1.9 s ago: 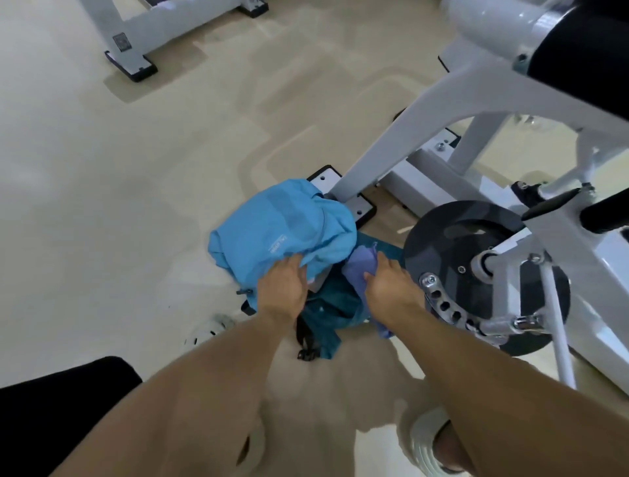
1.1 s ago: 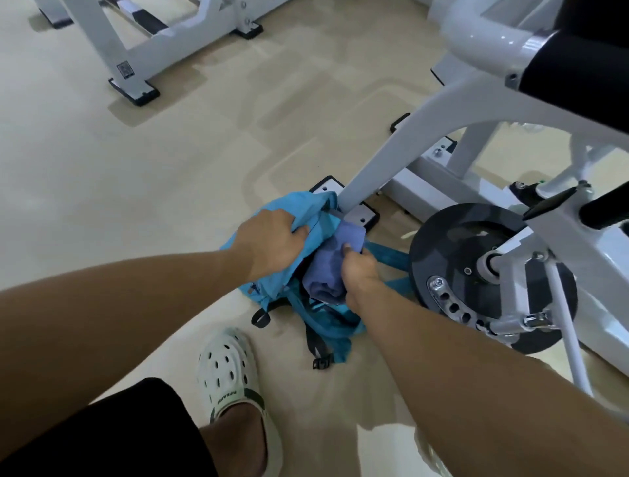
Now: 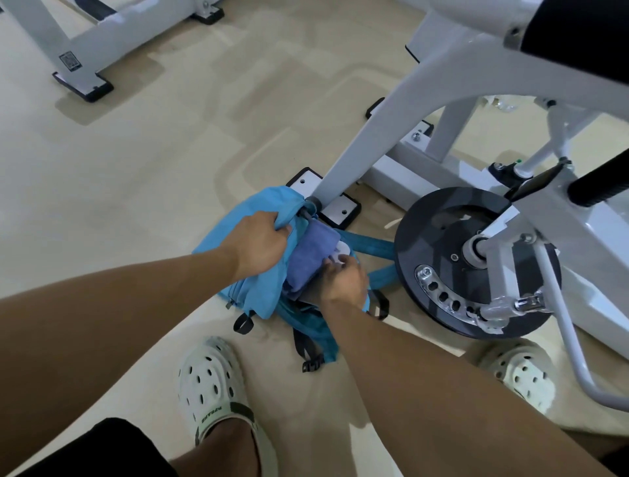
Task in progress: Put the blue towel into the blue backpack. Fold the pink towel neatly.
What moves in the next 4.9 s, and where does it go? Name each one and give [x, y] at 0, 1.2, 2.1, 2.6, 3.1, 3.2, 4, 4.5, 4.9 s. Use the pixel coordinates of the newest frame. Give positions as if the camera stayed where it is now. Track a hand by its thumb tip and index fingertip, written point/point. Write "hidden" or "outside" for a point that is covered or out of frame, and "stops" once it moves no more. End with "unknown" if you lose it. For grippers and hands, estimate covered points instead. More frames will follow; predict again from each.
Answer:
light blue backpack: [273, 273] [276, 265] [317, 285] [320, 280] stops
left hand: [287, 223]/[276, 241] [291, 188]/[282, 212] [362, 250]/[361, 235] [391, 227]/[393, 214] outside outside unknown
right hand: [332, 260]/[339, 258] [387, 252]/[382, 265] [462, 293]/[453, 294] [450, 223]/[421, 220] unknown

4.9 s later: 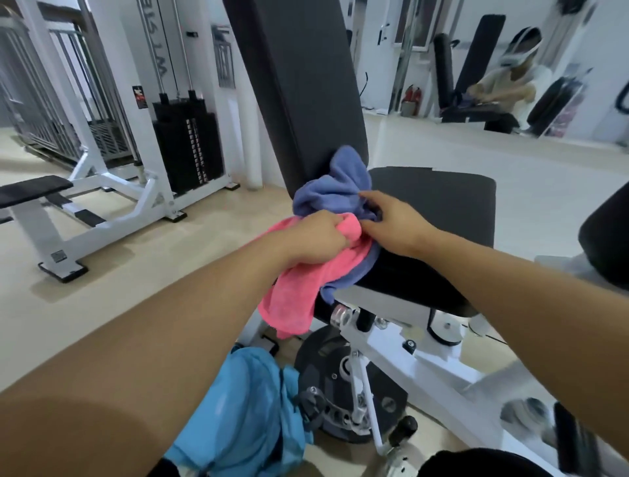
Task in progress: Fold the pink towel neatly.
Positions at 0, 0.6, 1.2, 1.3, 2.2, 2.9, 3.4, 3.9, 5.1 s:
pink towel: [307, 275] [290, 250] [263, 275] [256, 287] [173, 323] [142, 402] [128, 389] [138, 381] [143, 393]
loose blue towel: [339, 192] [387, 199] [313, 232] stops
left hand: [351, 234]/[348, 247] [264, 262]/[285, 251] [269, 245]/[269, 257] [264, 251]/[254, 233] [68, 284]/[96, 271] [158, 308]/[166, 324] [161, 314]/[155, 304] [110, 300]/[125, 304] [172, 307]/[178, 317]
right hand: [360, 223]/[355, 196] [440, 180]/[445, 181] [305, 227]/[314, 239] [282, 223]/[290, 234] [227, 264]/[239, 290] [197, 305]/[189, 313] [172, 349]/[181, 333] [192, 297]/[203, 330] [180, 318]/[185, 322]

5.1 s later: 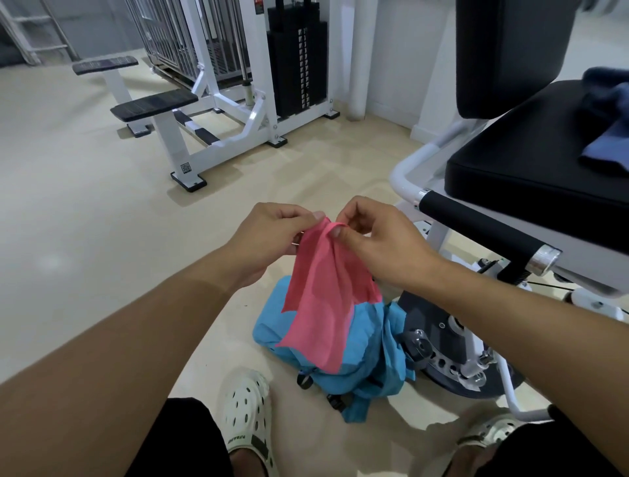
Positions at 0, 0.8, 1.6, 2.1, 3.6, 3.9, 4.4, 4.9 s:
pink towel: [324, 293] [346, 291] [311, 272] [283, 262] [308, 272] [302, 280] [330, 286] [338, 304]
left hand: [321, 216]/[324, 228] [324, 217]/[338, 226] [303, 195]/[309, 208] [210, 176]/[216, 182] [237, 219]/[244, 226] [279, 216]/[283, 226] [319, 233]/[323, 240] [337, 241]/[332, 243]
right hand: [332, 229]/[337, 233] [335, 216]/[335, 224] [328, 248]/[336, 245] [334, 266]/[341, 258] [363, 256]/[380, 254] [340, 250]/[328, 251] [334, 235]/[337, 248] [333, 239]/[343, 249]

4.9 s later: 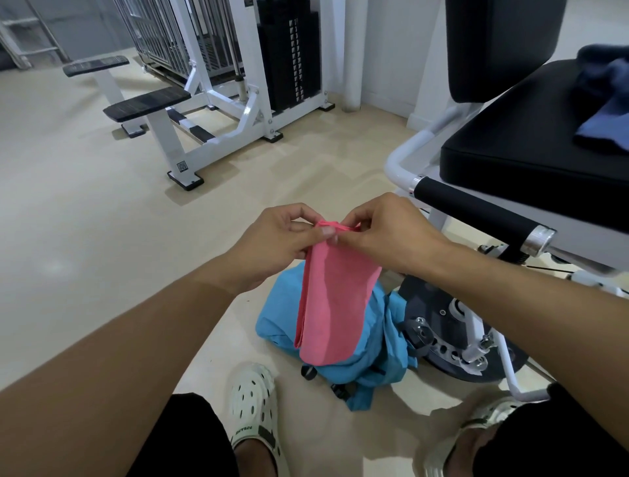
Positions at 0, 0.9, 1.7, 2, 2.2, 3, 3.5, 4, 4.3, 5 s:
pink towel: [336, 293] [329, 279] [284, 281] [296, 271] [301, 291] [301, 284] [301, 268] [280, 265] [287, 266] [304, 267]
left hand: [333, 231]/[328, 233] [290, 234]/[285, 232] [286, 246]/[294, 230] [279, 231]/[307, 209] [288, 236]/[316, 213] [276, 225]/[307, 211] [247, 222]/[270, 210] [216, 226]/[239, 210] [203, 228]/[217, 217] [245, 241]/[246, 242]
right hand: [328, 229]/[339, 239] [348, 240]/[357, 217] [331, 310]/[327, 299] [318, 272]/[319, 229] [309, 291]/[310, 265] [311, 281]/[327, 271] [346, 285]/[354, 285] [354, 275]/[350, 270] [364, 272]/[363, 261] [361, 250]/[362, 251]

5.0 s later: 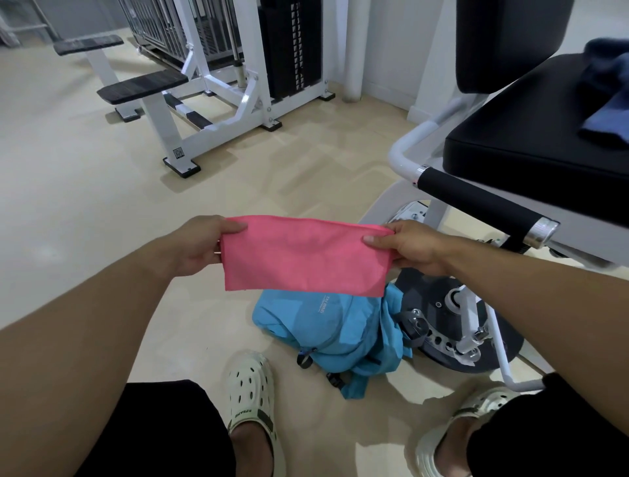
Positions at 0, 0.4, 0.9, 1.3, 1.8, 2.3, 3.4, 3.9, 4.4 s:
pink towel: [305, 256] [308, 256] [320, 266] [324, 275] [316, 274] [325, 268] [334, 268] [337, 277] [336, 283]
left hand: [245, 229]/[246, 230] [267, 238]/[276, 223] [308, 246]/[321, 220] [320, 254]/[327, 216] [319, 244]/[321, 209] [317, 273]/[314, 254] [327, 272]/[320, 245] [318, 256]/[316, 263] [306, 263]/[320, 266]
right hand: [362, 240]/[363, 241] [351, 240]/[353, 242] [325, 249]/[336, 250] [323, 237]/[319, 240] [329, 241]/[324, 219] [336, 237]/[339, 235] [326, 253]/[341, 246] [343, 276]/[344, 246] [336, 264]/[339, 263]

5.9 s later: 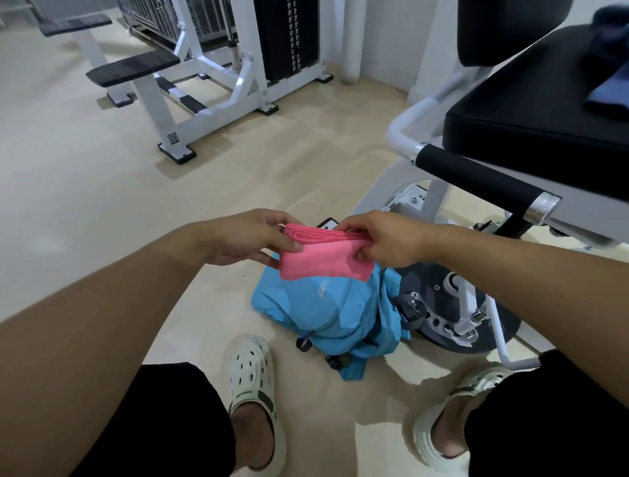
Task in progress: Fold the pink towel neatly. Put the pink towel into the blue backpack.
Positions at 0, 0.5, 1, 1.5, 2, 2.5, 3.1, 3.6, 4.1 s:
pink towel: [326, 254] [329, 256] [331, 264] [332, 253] [331, 255] [390, 279] [388, 296] [381, 301] [386, 304]
left hand: [302, 250]/[309, 238] [319, 243]/[317, 241] [325, 266]/[309, 251] [328, 237]/[314, 224] [321, 211]/[313, 207] [330, 257]/[323, 232] [361, 345]/[365, 325] [349, 341]/[354, 321] [350, 352]/[357, 328]
right hand: [362, 254]/[333, 241] [364, 249]/[331, 239] [344, 283]/[329, 251] [336, 251]/[325, 233] [328, 230]/[312, 222] [377, 261]/[383, 269] [396, 295]/[389, 282] [393, 298]/[389, 283] [398, 303]/[391, 283]

